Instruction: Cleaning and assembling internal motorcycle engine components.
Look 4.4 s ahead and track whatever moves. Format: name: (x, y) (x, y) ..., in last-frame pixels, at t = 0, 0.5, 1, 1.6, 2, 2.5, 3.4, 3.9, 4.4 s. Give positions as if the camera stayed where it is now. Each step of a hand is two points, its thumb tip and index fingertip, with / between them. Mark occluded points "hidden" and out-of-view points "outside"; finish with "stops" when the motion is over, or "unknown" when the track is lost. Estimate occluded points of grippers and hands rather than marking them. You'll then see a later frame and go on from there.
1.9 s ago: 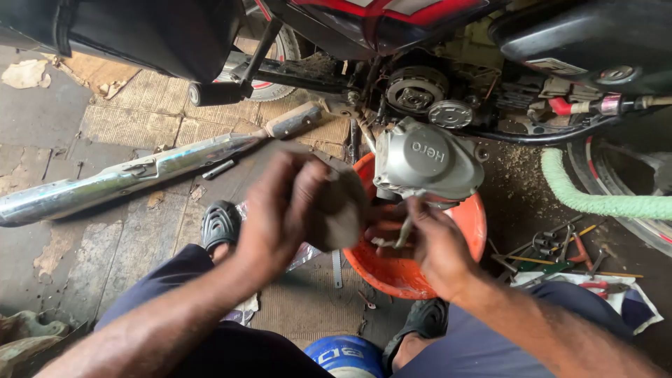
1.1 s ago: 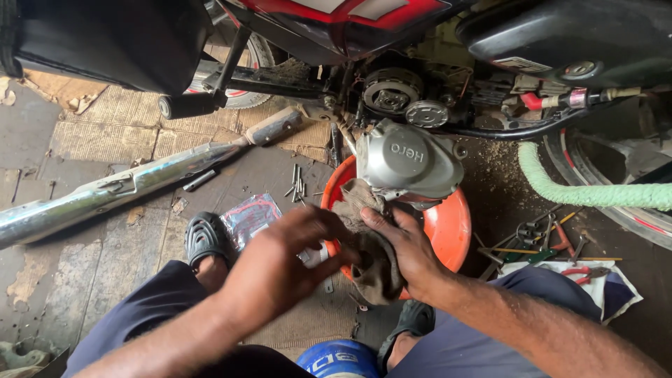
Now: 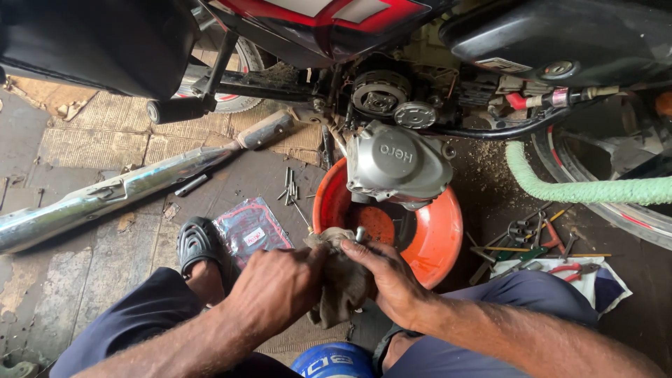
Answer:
dirty grey-brown rag: (338, 276) (282, 209) (292, 247) (316, 262) (303, 240) (309, 267) (312, 223) (344, 252) (341, 276)
metal shaft with lever arm: (360, 235) (359, 234) (360, 231) (342, 234) (334, 245) (336, 254) (362, 213) (373, 210) (389, 207)
left hand: (316, 270)/(318, 252) (268, 211)/(271, 197) (291, 239)/(299, 199) (322, 261)/(334, 230) (326, 260)/(314, 238) (320, 250)/(302, 254) (339, 235)/(340, 207) (346, 236)/(351, 193) (330, 241)/(336, 244)
right hand: (351, 245)/(334, 243) (353, 258)/(340, 224) (356, 249)/(343, 217) (372, 240)/(351, 224) (371, 252)/(346, 232) (364, 259)/(346, 243) (361, 230)/(355, 204) (370, 215)/(369, 197) (372, 204)/(381, 187)

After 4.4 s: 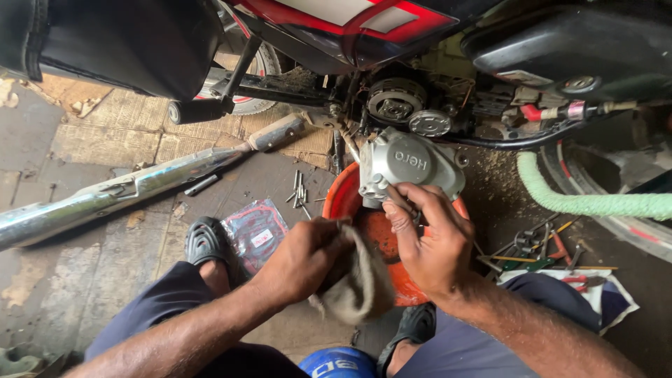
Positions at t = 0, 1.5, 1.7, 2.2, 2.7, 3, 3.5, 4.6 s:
dirty grey-brown rag: (355, 275) (364, 223) (314, 185) (308, 193) (315, 271) (316, 271) (320, 235) (373, 262)
metal shaft with lever arm: (407, 208) hidden (368, 245) (405, 223) (391, 241) (389, 244) (380, 190) (412, 232)
left hand: (346, 240)/(351, 244) (361, 233)/(366, 180) (319, 170)/(312, 127) (303, 158)/(300, 135) (357, 249)/(373, 212) (350, 245)/(363, 213) (329, 218)/(323, 204) (374, 241)/(364, 233)
right hand: (391, 204)/(400, 188) (378, 248)/(360, 238) (377, 241)/(355, 253) (407, 199)/(394, 210) (394, 206)/(365, 225) (396, 204)/(355, 218) (406, 198)/(397, 174) (401, 216)/(385, 200)

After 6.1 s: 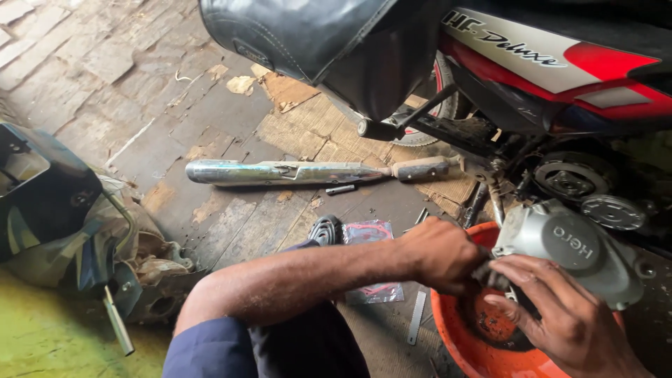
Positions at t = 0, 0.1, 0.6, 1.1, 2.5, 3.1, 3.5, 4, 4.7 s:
dirty grey-brown rag: (481, 273) (477, 272) (490, 312) (479, 283) (504, 266) (493, 252) (492, 266) (479, 273) (480, 282)
metal shaft with lever arm: hidden hidden (498, 314) (518, 258) (524, 263) (514, 273) (502, 294) (494, 296) (485, 308)
left hand: (472, 291)/(470, 265) (478, 289)/(463, 268) (476, 325)/(467, 299) (471, 297)/(475, 276) (498, 277)/(489, 246) (487, 260)/(477, 232) (489, 277)/(479, 251) (476, 284)/(479, 251) (469, 295)/(474, 267)
right hand: (494, 300)/(500, 266) (497, 306)/(499, 275) (499, 297)/(513, 278) (521, 284)/(526, 248) (531, 258)/(532, 270) (519, 283)/(528, 270) (515, 301)/(513, 269) (511, 295)/(499, 271) (506, 314)/(498, 284)

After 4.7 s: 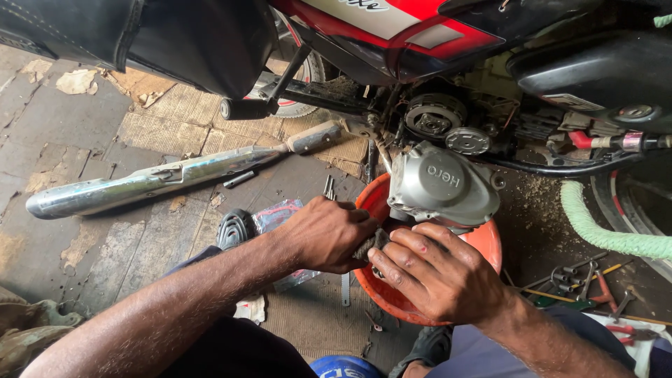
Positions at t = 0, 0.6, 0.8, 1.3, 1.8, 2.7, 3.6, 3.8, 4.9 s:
dirty grey-brown rag: (372, 244) (368, 248) (368, 251) (372, 252) (373, 252) (369, 258) (373, 245) stops
metal shaft with lever arm: (378, 272) (375, 257) (375, 255) (381, 255) (382, 254) hidden (416, 276) (415, 265) (411, 231)
left hand: (366, 260)/(363, 231) (363, 260)/(361, 234) (365, 262)/(360, 239) (365, 265)/(360, 241) (363, 268)/(359, 242) (360, 253)/(351, 243) (379, 282)/(385, 269) (384, 280)/(387, 261) (379, 256)/(349, 247)
right hand: (394, 273)/(378, 249) (377, 279)/(369, 264) (382, 277)/(370, 262) (384, 282)/(373, 261) (384, 280)/(373, 259) (379, 268)/(386, 241) (419, 266)/(419, 266) (410, 290)/(417, 274) (403, 240)/(406, 221)

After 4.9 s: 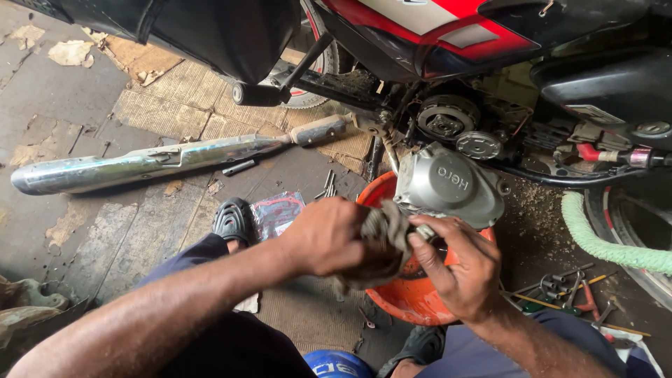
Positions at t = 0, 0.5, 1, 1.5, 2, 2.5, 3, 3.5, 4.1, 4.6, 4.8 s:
dirty grey-brown rag: (380, 244) (347, 192) (361, 232) (377, 248) (352, 182) (392, 245) (382, 216) (387, 225) (382, 233) stops
metal shaft with lever arm: (423, 232) (417, 239) (425, 236) (428, 231) (431, 222) (452, 215) (424, 215) (414, 211) hidden hidden hidden
left hand: (389, 254)/(357, 243) (354, 178)/(352, 191) (369, 202)/(370, 219) (391, 206)/(392, 225) (324, 136)/(357, 178) (395, 243)/(390, 235) (371, 239)/(366, 210) (373, 245)/(376, 201) (366, 246)/(369, 212) (366, 247)/(370, 214) (366, 252)/(372, 211)
right hand: (414, 240)/(418, 221) (459, 232)/(468, 220) (466, 228)/(478, 213) (465, 219)/(467, 208) (456, 207)/(447, 199) (449, 214)/(456, 203) (399, 250)/(393, 232) (435, 222)/(427, 204) (429, 236)/(418, 209) stops

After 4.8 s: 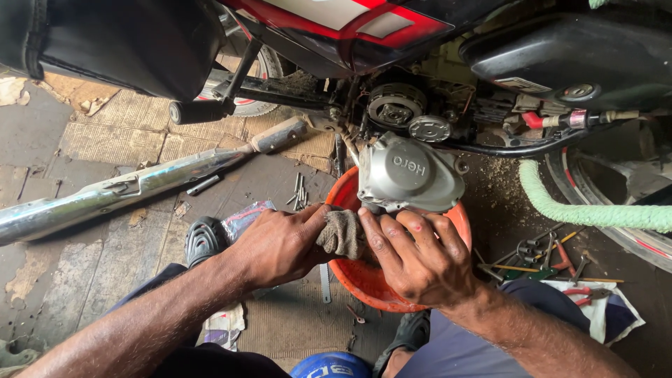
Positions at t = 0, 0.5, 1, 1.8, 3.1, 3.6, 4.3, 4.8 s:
dirty grey-brown rag: (340, 234) (337, 233) (337, 240) (346, 224) (292, 219) (313, 230) (302, 215) (310, 226)
metal shaft with lever arm: hidden hidden hidden hidden (370, 189) (363, 187) (356, 193) (353, 204)
left hand: (329, 254)/(330, 212) (327, 250)/(329, 212) (324, 261)/(325, 228) (323, 228)/(323, 208) (290, 195)/(317, 169) (334, 200)/(338, 193) (306, 183)/(312, 192) (324, 189)/(322, 196)
right hand: (381, 233)/(368, 206) (378, 235)/(367, 207) (378, 229)/(363, 203) (368, 241)/(355, 230) (388, 214)/(381, 217) (382, 218)/(377, 219) (373, 226)/(372, 218) (370, 229)/(377, 211)

